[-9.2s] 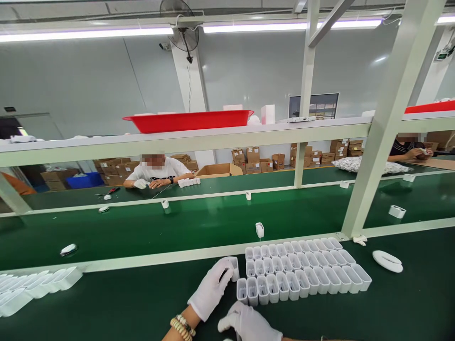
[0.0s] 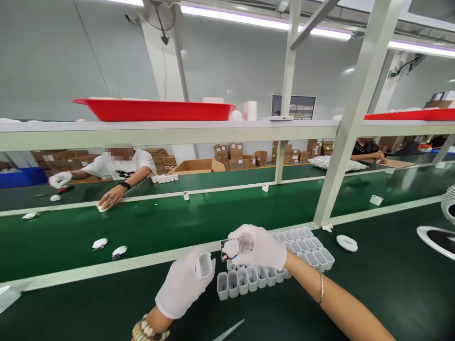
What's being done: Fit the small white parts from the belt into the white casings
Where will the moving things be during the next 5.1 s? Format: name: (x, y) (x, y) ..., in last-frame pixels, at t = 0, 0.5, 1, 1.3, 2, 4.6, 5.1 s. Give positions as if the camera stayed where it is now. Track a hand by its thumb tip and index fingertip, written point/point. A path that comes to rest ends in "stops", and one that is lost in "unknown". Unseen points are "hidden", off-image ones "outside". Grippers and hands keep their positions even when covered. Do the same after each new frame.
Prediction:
white plastic casing: (204, 265) (219, 265) (215, 271) (213, 271) (218, 278) (225, 221) (236, 218)
small white wired part: (231, 249) (233, 269) (231, 274) (232, 275) (230, 280) hidden hidden
white plastic casing: (223, 285) hidden hidden hidden hidden (223, 283) (208, 255)
left hand: (207, 258)/(205, 262) (212, 270)/(222, 262) (211, 273)/(223, 277) (212, 273)/(225, 273) (216, 279)/(221, 283) (217, 306)/(223, 274) (212, 264)/(208, 258)
right hand: (231, 263)/(230, 239) (238, 282)/(227, 266) (243, 283)/(230, 285) (241, 283)/(234, 284) (234, 303)/(218, 283) (237, 214)/(242, 213) unknown

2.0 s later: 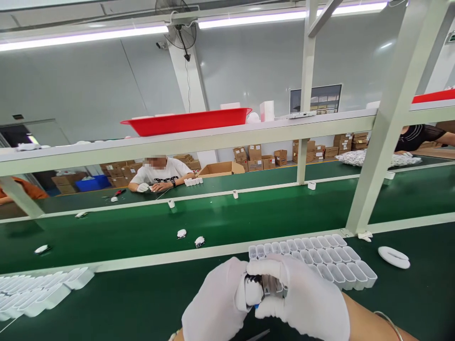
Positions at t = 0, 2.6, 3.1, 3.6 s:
white plastic casing: (242, 294) (246, 230) (258, 229) (258, 229)
white plastic casing: hidden (247, 290) (231, 260) (226, 257)
left hand: (240, 286)/(245, 291) (242, 313)/(247, 280) (236, 269)/(232, 262) (226, 264)/(235, 247)
right hand: (259, 316)/(241, 292) (259, 218)/(263, 218) unknown

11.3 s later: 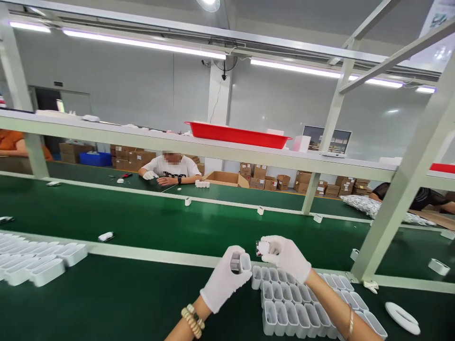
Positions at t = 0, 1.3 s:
white plastic casing: (241, 263) (269, 292)
left hand: (248, 273)/(245, 258) (264, 301)/(282, 277)

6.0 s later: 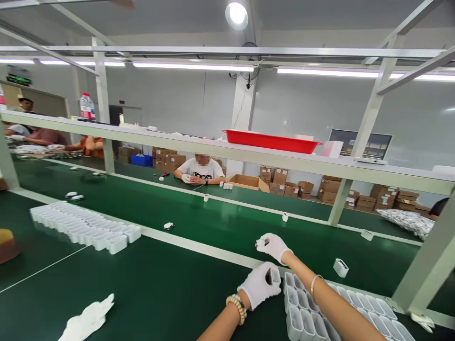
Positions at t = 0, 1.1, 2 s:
small white wired part: (260, 243) (281, 277) (279, 278)
left hand: (279, 280)/(278, 274) (276, 284)/(276, 268) (271, 284)/(277, 269)
right hand: (257, 236)/(258, 236) (283, 287)/(276, 268) (280, 289)/(275, 272)

